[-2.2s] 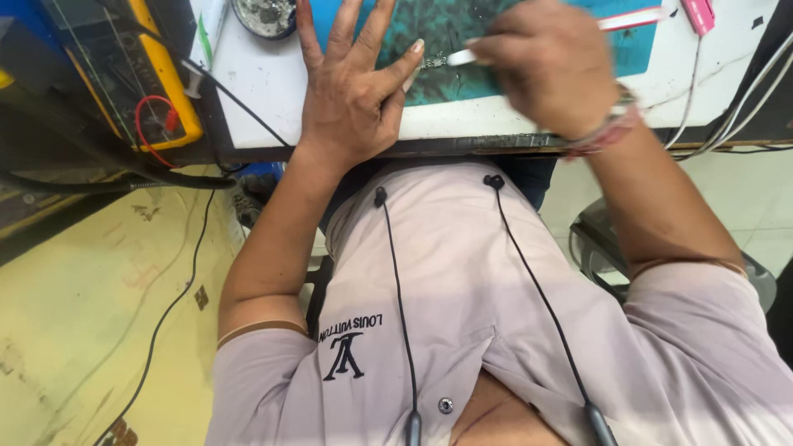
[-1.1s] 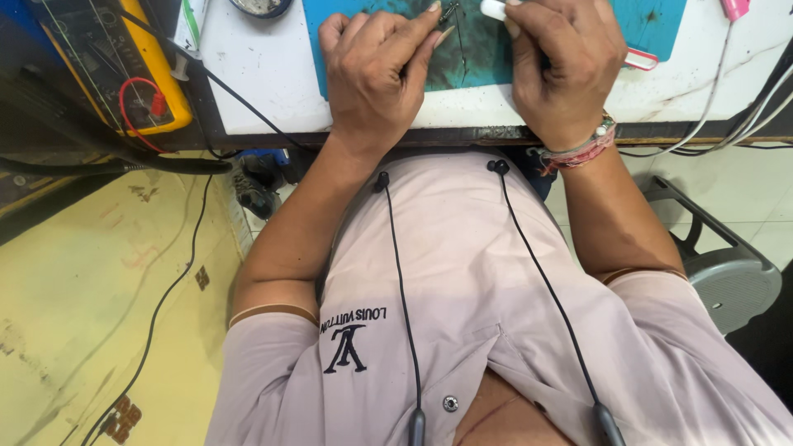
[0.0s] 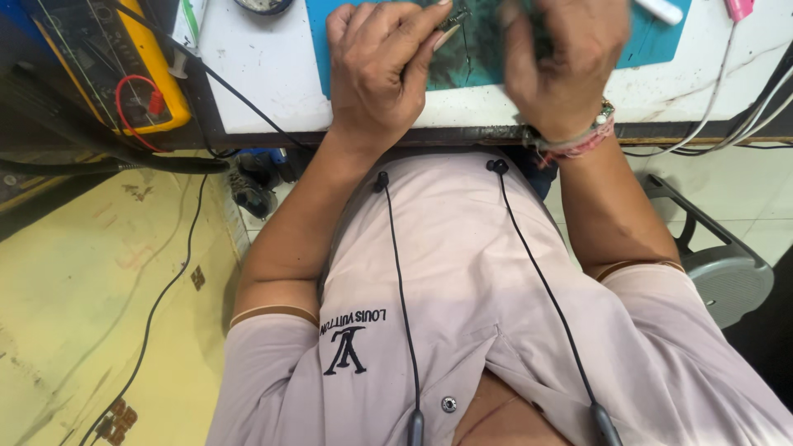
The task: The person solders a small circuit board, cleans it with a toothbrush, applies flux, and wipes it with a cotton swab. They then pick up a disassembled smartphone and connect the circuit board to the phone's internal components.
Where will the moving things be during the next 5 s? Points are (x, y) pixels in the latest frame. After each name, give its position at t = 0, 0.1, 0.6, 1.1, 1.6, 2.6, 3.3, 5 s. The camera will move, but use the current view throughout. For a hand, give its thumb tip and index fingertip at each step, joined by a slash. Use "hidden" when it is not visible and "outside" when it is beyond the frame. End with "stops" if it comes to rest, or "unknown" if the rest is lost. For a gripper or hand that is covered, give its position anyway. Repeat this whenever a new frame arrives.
small green circuit board: (454, 20) (449, 25) (456, 53) (453, 56) (457, 57) (457, 55) (462, 53) hidden
left hand: (442, 34)/(447, 2) (439, 38)/(450, 8) (439, 33)/(431, 23) (439, 36)/(432, 22) (440, 39)/(436, 8) (443, 52)/(438, 18) (443, 54)/(439, 21) (448, 17)/(438, 11)

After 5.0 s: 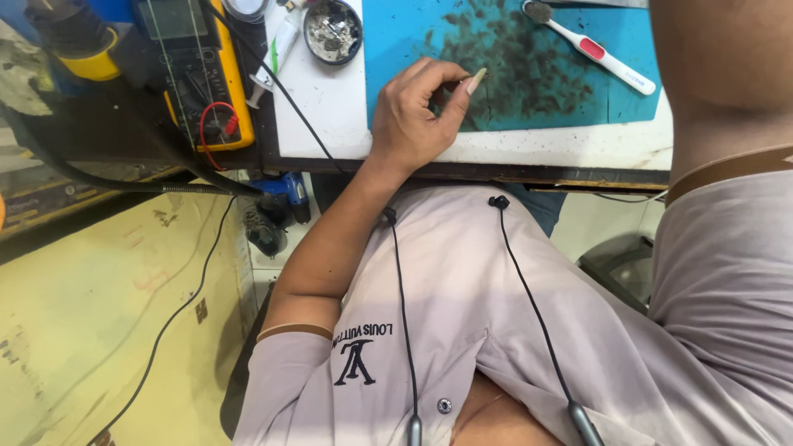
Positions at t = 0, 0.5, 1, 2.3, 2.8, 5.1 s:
small green circuit board: hidden hidden (478, 84) (490, 112) (487, 109) (471, 93)
left hand: (471, 84)/(464, 80) (474, 84)/(466, 79) (457, 78)/(451, 96) (482, 119)/(484, 109) (484, 119)/(487, 98) (474, 99)/(475, 87)

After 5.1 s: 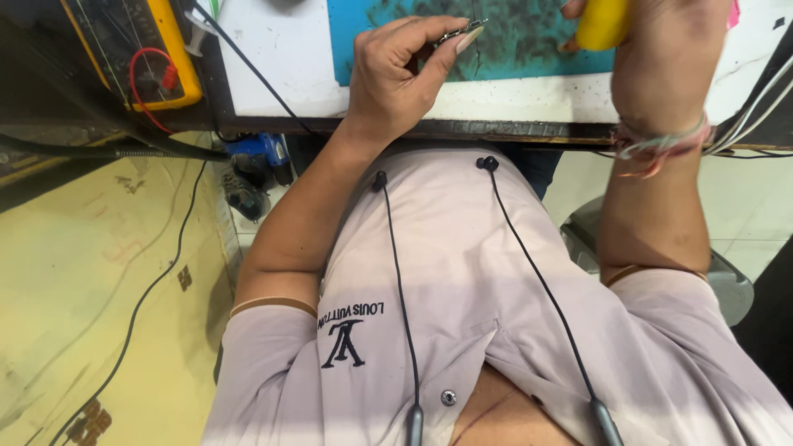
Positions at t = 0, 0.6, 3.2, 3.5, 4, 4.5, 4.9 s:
small green circuit board: (458, 32) (457, 41) (447, 34) (432, 53) (430, 53) (447, 49) (453, 59)
white and red toothbrush: hidden hidden (578, 9) (478, 25) (467, 34) (499, 38) (526, 41)
yellow squeeze bottle: (602, 22) (552, 20) hidden hidden hidden hidden hidden
left hand: (462, 40)/(463, 24) (463, 47)/(465, 28) (451, 36)/(450, 22) (449, 42)/(448, 31) (446, 45)/(440, 37) (450, 53)/(446, 44) (453, 61)/(455, 53)
right hand: outside (619, 25)/(631, 27) (568, 23)/outside (497, 56)/(489, 29) (498, 63)/(487, 37) (552, 40)/(533, 18) (565, 41)/(539, 45)

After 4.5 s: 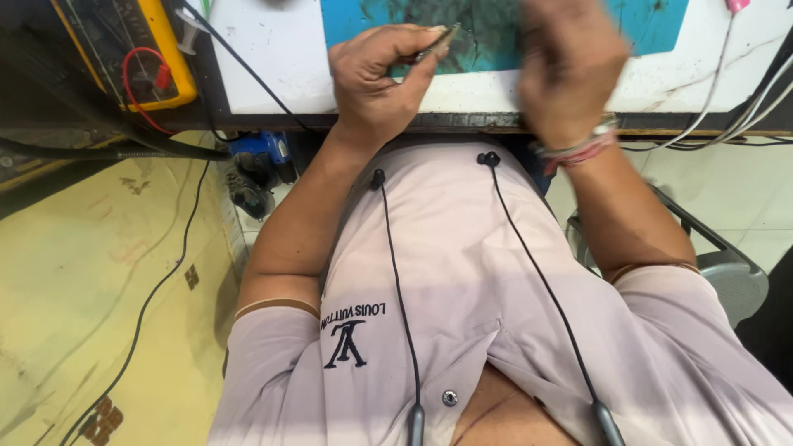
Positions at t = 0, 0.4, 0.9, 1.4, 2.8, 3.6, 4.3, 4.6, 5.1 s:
small green circuit board: (437, 42) (444, 52) (447, 68) (460, 69) (467, 53) (467, 51) (468, 51) (460, 56) (450, 64)
white and red toothbrush: (489, 30) (517, 33) (498, 47) (494, 58) (508, 56) (488, 64) (494, 62) (485, 55) (481, 50)
left hand: (441, 46)/(436, 37) (445, 53)/(446, 45) (449, 66)/(457, 55) (452, 68)/(461, 60) (459, 69)/(458, 55) (457, 67)/(456, 53) (456, 70)/(458, 52) (455, 72)/(458, 53) (449, 70)/(450, 50)
right hand: (546, 30)/(526, 8) (559, 31)/(531, 36) (546, 40)/(511, 48) (545, 43)/(515, 54) (528, 70)/(523, 60) (512, 84)/(498, 71) (519, 75)/(508, 65) (503, 78)/(494, 67) (508, 83)/(488, 64)

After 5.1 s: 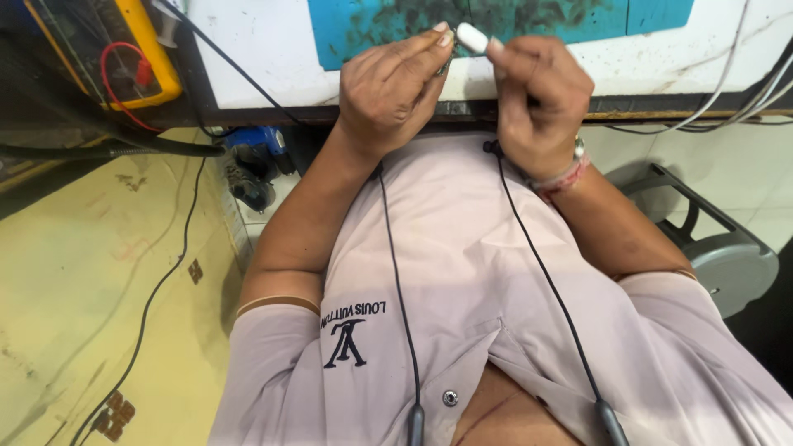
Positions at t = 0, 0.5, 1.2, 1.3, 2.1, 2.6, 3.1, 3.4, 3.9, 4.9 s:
small green circuit board: (446, 56) (437, 55) (434, 51) (441, 35) (439, 34) (443, 50) (463, 66) (465, 87) (464, 99) (454, 61)
white and red toothbrush: (478, 41) (462, 50) (460, 39) (454, 81) (479, 22) (475, 38) (537, 25) (547, 51) (503, 93) hidden
left hand: (446, 62)/(446, 42) (441, 58)/(440, 41) (438, 49)/(437, 34) (436, 45)/(435, 26) (446, 41)/(447, 25) (453, 45)/(450, 29) (466, 72)/(471, 67) (467, 97)/(471, 93) (474, 111)/(474, 105) (452, 66)/(458, 51)
right hand: (507, 76)/(486, 56) (500, 69)/(481, 52) (486, 74)/(474, 59) (492, 74)/(481, 60) (503, 57)/(491, 39) (502, 55)/(492, 40) (553, 41)/(556, 27) (563, 59)/(566, 47) (536, 89)/(532, 86) unknown

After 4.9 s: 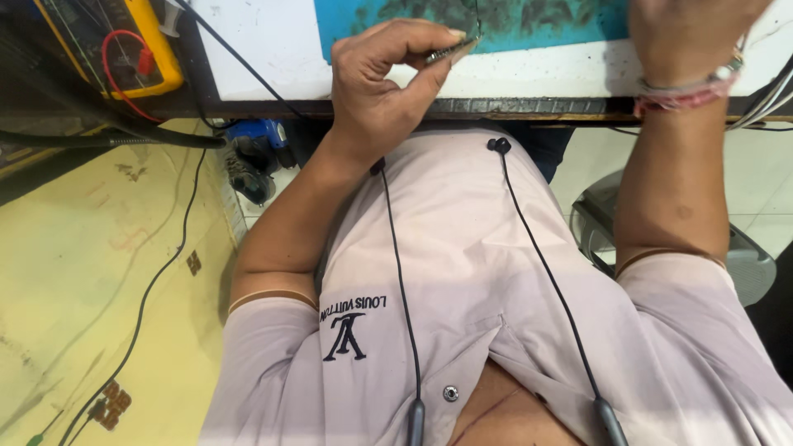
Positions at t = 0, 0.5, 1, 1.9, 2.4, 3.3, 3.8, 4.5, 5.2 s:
small green circuit board: (451, 50) (445, 41) (451, 44) outside (458, 29) (465, 15) (454, 34) (468, 43) (467, 45)
metal tweezers: hidden hidden (659, 5) outside (624, 45) (610, 12) (496, 20) (577, 81) (596, 48)
left hand: (449, 54)/(456, 39) (447, 44)/(447, 29) (455, 46)/(453, 32) outside (461, 37)/(454, 21) (443, 42)/(457, 19) (458, 35)/(457, 25) (460, 52)/(467, 36) (456, 49)/(470, 32)

